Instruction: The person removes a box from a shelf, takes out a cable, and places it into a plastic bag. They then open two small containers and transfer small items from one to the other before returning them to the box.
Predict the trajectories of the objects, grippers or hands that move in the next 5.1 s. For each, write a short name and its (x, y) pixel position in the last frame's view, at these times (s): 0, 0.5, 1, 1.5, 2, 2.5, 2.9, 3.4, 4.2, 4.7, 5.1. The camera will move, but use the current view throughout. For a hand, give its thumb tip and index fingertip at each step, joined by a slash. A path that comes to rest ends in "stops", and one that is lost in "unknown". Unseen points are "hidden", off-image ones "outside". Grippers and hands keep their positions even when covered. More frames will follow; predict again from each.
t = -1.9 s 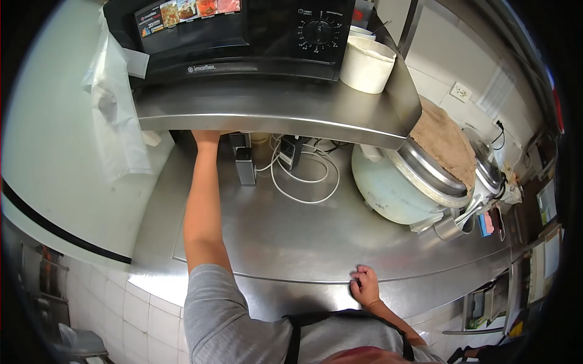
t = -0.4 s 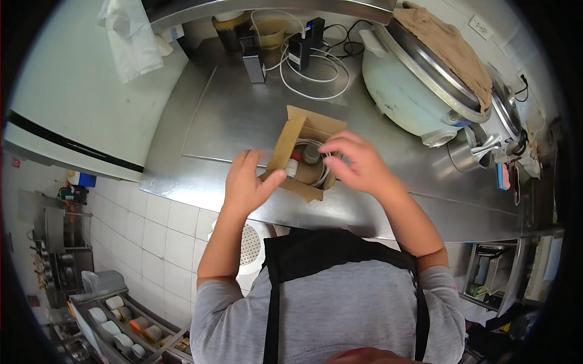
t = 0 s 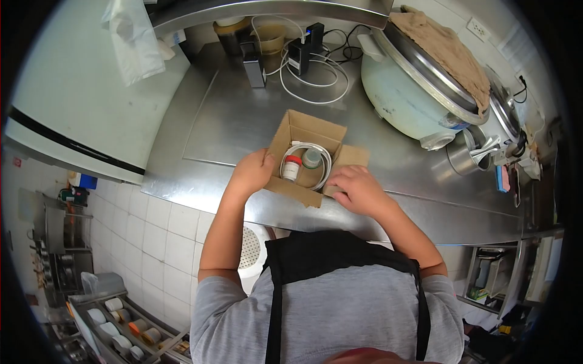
small cardboard box: (308, 162) (333, 176) (341, 172) (335, 168) (338, 169) (340, 176) (357, 182) (357, 191) (365, 195) stops
long coiled white cable: (306, 165) (306, 165) (306, 165) (306, 165) (306, 165) (306, 165) (306, 165) (306, 165) (361, 183) (352, 182) (365, 188)
left hand: (274, 157)/(269, 153) (282, 179)/(293, 179) (296, 186)/(303, 189) outside/(427, 275) outside/(490, 267) outside/(482, 287) (345, 194)/(337, 154) (326, 194)/(320, 163) (330, 190)/(331, 159) stops
right hand: (338, 195)/(332, 185) (358, 223)/(347, 201) (353, 207)/(355, 195) (352, 204)/(353, 194) (354, 203)/(355, 193) (357, 211)/(357, 200) (369, 220)/(371, 210) (372, 225)/(373, 213) (368, 191)/(367, 184) (367, 181)/(366, 170) (370, 206)/(365, 197)

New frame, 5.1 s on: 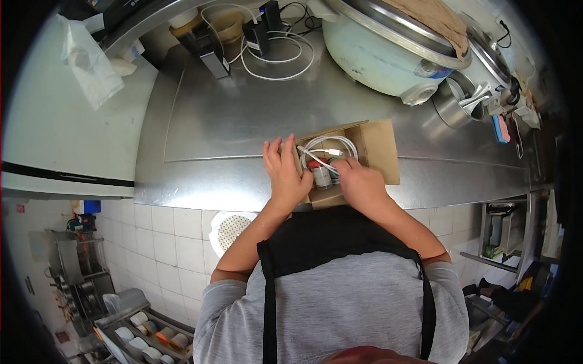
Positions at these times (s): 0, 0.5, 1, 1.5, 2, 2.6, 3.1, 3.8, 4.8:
long coiled white cable: (327, 156) (319, 151) (311, 152) (312, 151) (314, 156) (319, 156) (322, 160) (335, 150) (309, 123)
left hand: (303, 167)/(291, 136) (304, 168)/(292, 137) (298, 165)/(282, 135) (298, 163)/(280, 135) (303, 169)/(285, 139) (303, 170)/(288, 140) (304, 172)/(288, 142) (307, 162)/(284, 130) (283, 122)/(296, 120)
right hand: (346, 175)/(340, 166) (344, 150)/(344, 145) (329, 143)/(330, 137) (339, 152)/(335, 146) (333, 153)/(333, 157) (333, 152)/(334, 149) (334, 157)/(334, 156) (364, 141)/(362, 134) (398, 137)/(389, 136)

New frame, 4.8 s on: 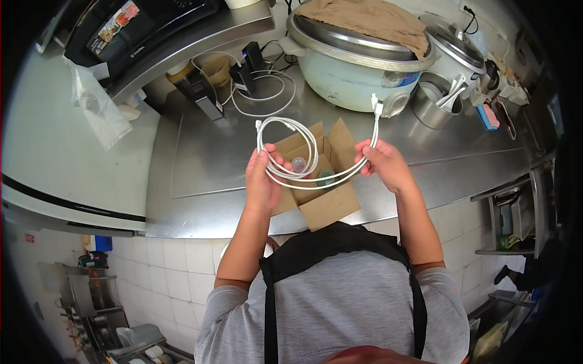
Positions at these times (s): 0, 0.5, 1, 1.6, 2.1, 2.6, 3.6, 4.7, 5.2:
long coiled white cable: (288, 149) (290, 142) (286, 161) (295, 157) (297, 163) (302, 162) (243, 160) (281, 155) (280, 157)
short white cable: hidden hidden hidden hidden hidden (330, 166) (371, 120) (394, 163) (398, 165)
left hand: (261, 151)/(272, 148) (264, 155)/(274, 148) (267, 163)/(283, 146) (305, 173)/(306, 161) (313, 196)/(311, 171) (308, 188)/(308, 177) (222, 169)/(227, 155) (237, 161)/(254, 169) (231, 166)/(250, 180)
right hand: (364, 147)/(357, 148) (371, 147)/(365, 139) (350, 162)/(351, 139) (308, 201)/(311, 187) (315, 180)/(310, 176) (323, 174)/(318, 168) (394, 140)/(380, 136) (389, 175)/(391, 167) (402, 161)/(401, 158)

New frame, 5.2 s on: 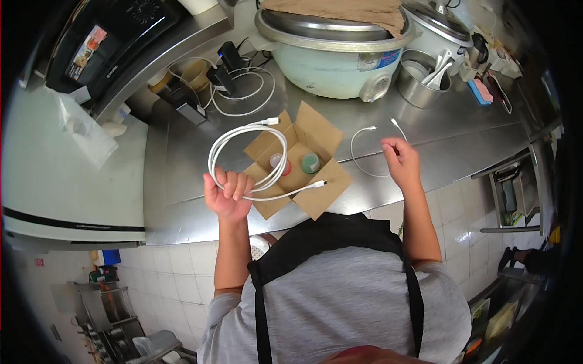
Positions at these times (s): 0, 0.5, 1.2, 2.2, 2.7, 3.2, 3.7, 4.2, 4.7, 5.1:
long coiled white cable: (249, 158) (267, 170) (276, 139) (280, 138) (276, 146) (269, 145) (261, 145) (223, 155) (226, 159) (233, 160)
short white cable: (377, 151) (377, 151) (377, 151) (377, 151) (377, 151) (377, 151) (377, 151) (379, 150) (370, 152) (367, 168)
left hand: (202, 173)/(221, 185) (217, 180)/(236, 196) (248, 160)/(252, 147) (238, 153)/(251, 142) (243, 156)/(250, 146) (224, 151)/(236, 147) (213, 152)/(233, 148) (186, 170)/(197, 163) (190, 173)/(200, 168) (198, 172)/(207, 169)
right hand: (384, 147)/(384, 143) (313, 161)/(314, 125) (305, 136)/(300, 130) (314, 138)/(308, 135) (313, 143)/(307, 136) (302, 152)/(295, 144) (303, 145)/(293, 138) (401, 135)/(411, 129) (399, 150)/(400, 147) (386, 151)/(386, 146)

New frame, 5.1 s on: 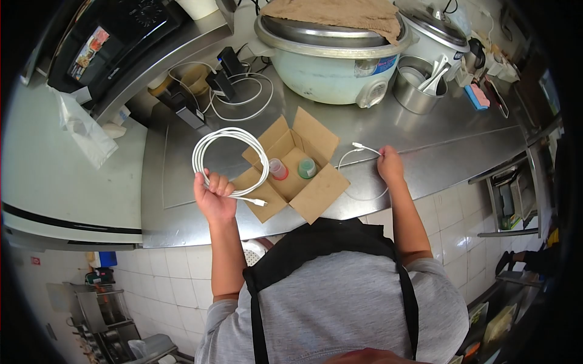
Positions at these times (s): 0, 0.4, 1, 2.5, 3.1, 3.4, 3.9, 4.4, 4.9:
long coiled white cable: (230, 163) (235, 164) (237, 163) (270, 165) (265, 170) (264, 165) (275, 164) (279, 177) (275, 142)
short white cable: (363, 173) (356, 178) (359, 177) (299, 188) (297, 196) (296, 196) (290, 201) (288, 203) (277, 186)
left hand: (196, 174)/(205, 171) (199, 174)/(210, 172) (206, 170)/(214, 176) (262, 164)/(270, 167) (260, 171)/(266, 169) (264, 175)/(267, 171) (276, 181)/(281, 178) (278, 182)/(282, 180) (245, 162)/(256, 150)
right hand: (382, 156)/(382, 152) (355, 162)/(353, 149) (370, 152)/(371, 150) (314, 152)/(318, 149) (319, 155)/(313, 146) (320, 160)/(316, 151) (302, 190)/(292, 180) (297, 182)/(281, 162) (303, 127)/(304, 114)

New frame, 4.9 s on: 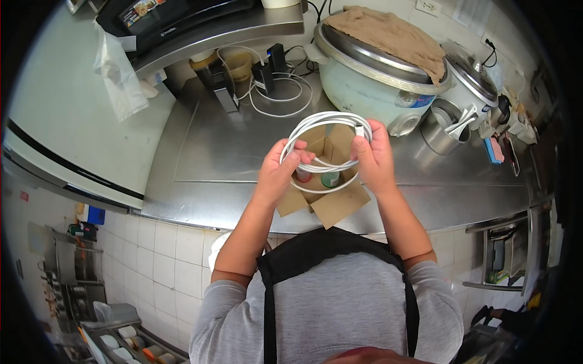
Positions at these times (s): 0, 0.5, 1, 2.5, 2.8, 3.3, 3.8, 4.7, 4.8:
long coiled white cable: (326, 142) (321, 143) (324, 163) (294, 181) (344, 199) (447, 282) (475, 310) (520, 255) (522, 252)
short white cable: (326, 180) (325, 186) (328, 197) (346, 201) (343, 245) (443, 296) hidden hidden hidden
left hand: (296, 152)/(305, 144) (276, 147)/(297, 141) (290, 148)/(300, 144) (273, 169)/(282, 175) (325, 191)/(339, 208) (439, 289)/(441, 286) (471, 307)/(471, 308) (523, 241)/(521, 247) (524, 239)/(522, 246)
right hand: (355, 136)/(357, 124) (354, 142)/(352, 132) (351, 149)/(347, 143) (357, 175)/(359, 168) (365, 205)/(366, 188) (446, 293)/(470, 282) (481, 316)/(478, 310) (522, 269)/(520, 263) (525, 261)/(523, 258)

